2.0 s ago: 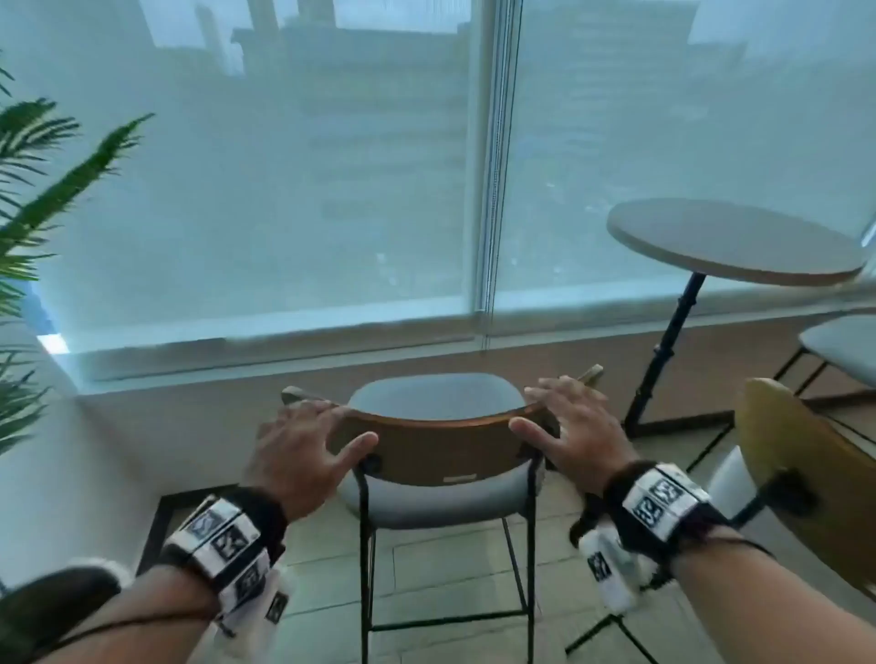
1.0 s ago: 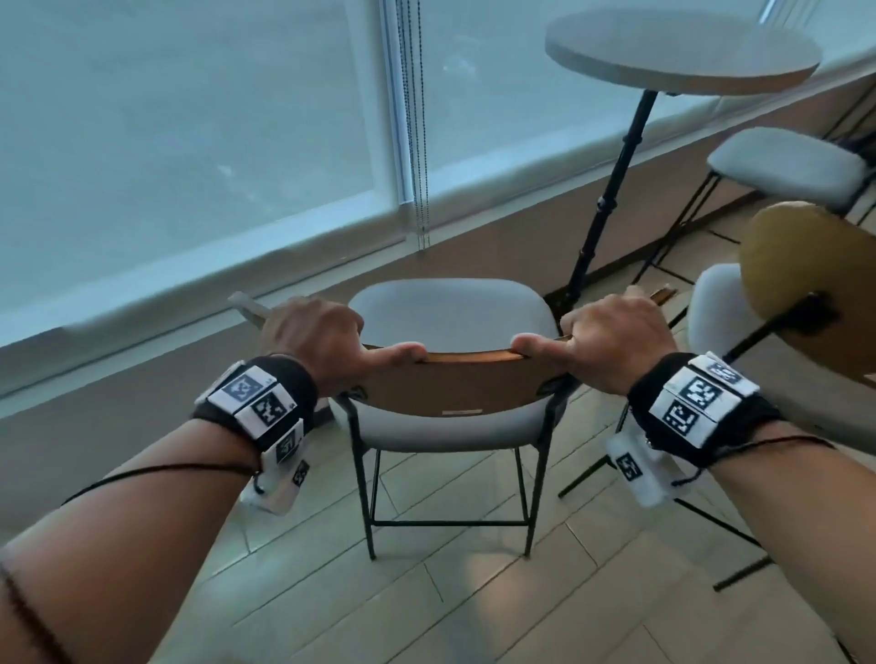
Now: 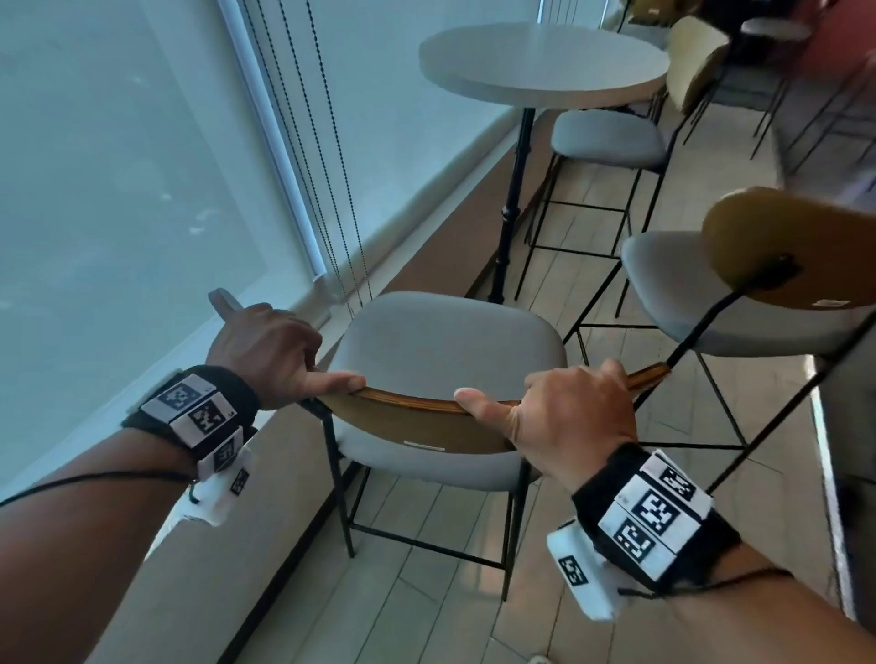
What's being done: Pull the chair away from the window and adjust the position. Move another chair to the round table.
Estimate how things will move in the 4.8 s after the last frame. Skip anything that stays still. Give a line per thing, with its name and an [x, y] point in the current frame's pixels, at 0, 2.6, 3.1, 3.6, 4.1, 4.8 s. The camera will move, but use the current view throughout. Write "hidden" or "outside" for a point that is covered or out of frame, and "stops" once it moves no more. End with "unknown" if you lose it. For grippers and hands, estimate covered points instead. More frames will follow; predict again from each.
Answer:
bar chair with grey seat and wooden back: [438, 397] [472, 359] stops
bar chair with grey seat and wooden back: [746, 294] [746, 294] [797, 285] [781, 286] [765, 288] [718, 275]

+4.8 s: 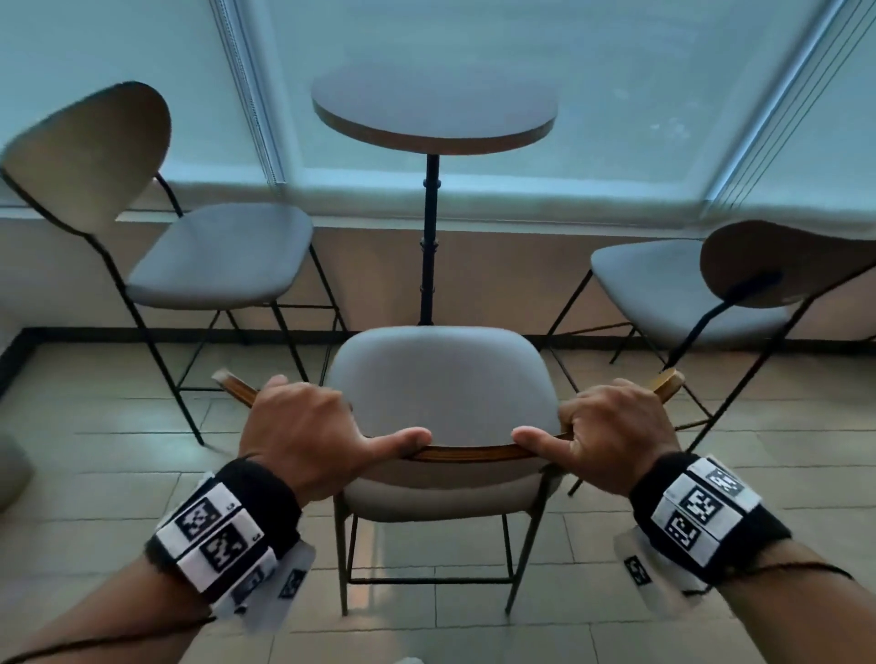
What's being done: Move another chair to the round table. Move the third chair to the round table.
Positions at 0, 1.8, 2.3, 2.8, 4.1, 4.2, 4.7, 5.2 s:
bar chair with grey seat and wooden back: [684, 292] [684, 292] [684, 292] [684, 292] [706, 298] [701, 296] [679, 278] [671, 257]

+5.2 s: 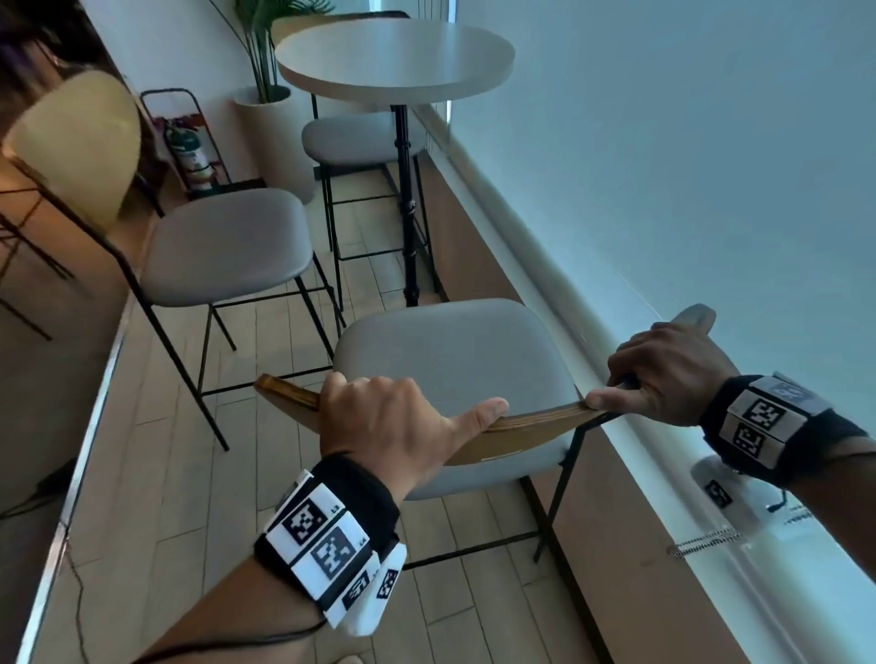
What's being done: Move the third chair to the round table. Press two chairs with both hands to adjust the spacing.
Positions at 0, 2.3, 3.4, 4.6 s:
bar chair with grey seat and wooden back: [454, 394] [398, 370] [407, 361] [406, 340]

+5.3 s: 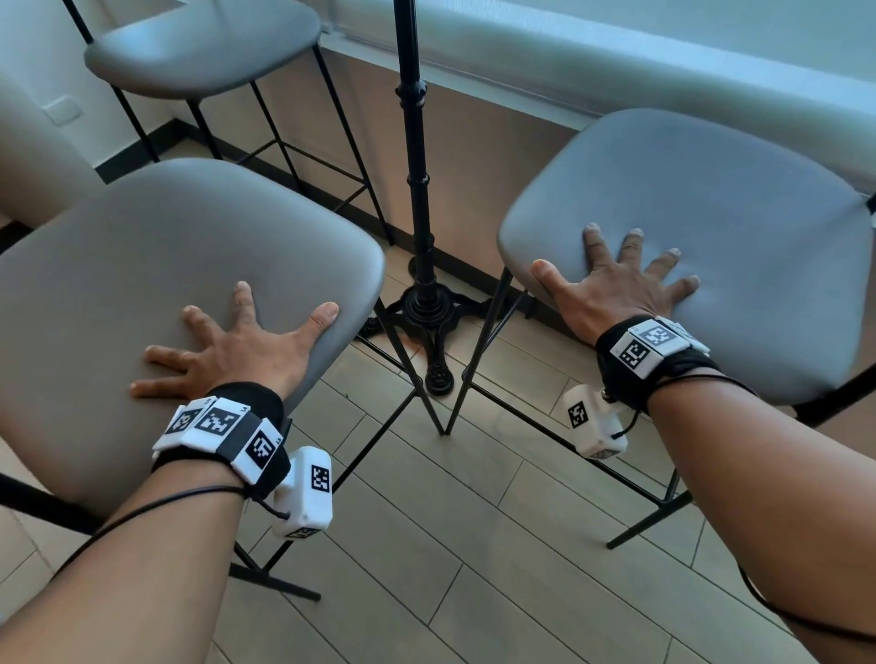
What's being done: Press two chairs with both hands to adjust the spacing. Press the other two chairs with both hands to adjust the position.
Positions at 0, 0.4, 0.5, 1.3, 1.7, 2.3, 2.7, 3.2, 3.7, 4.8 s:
bar chair with grey seat and wooden back: [203, 48] [203, 48] [203, 48] [203, 48] [203, 48] [203, 48] [203, 48] [195, 49] [208, 57] [228, 67]
bar chair with grey seat and wooden back: [178, 315] [177, 318] [167, 316] [202, 322] [202, 322] [202, 322] [202, 322] [195, 329] [215, 330] [213, 331]
bar chair with grey seat and wooden back: [687, 249] [690, 249] [691, 249] [590, 188] stops

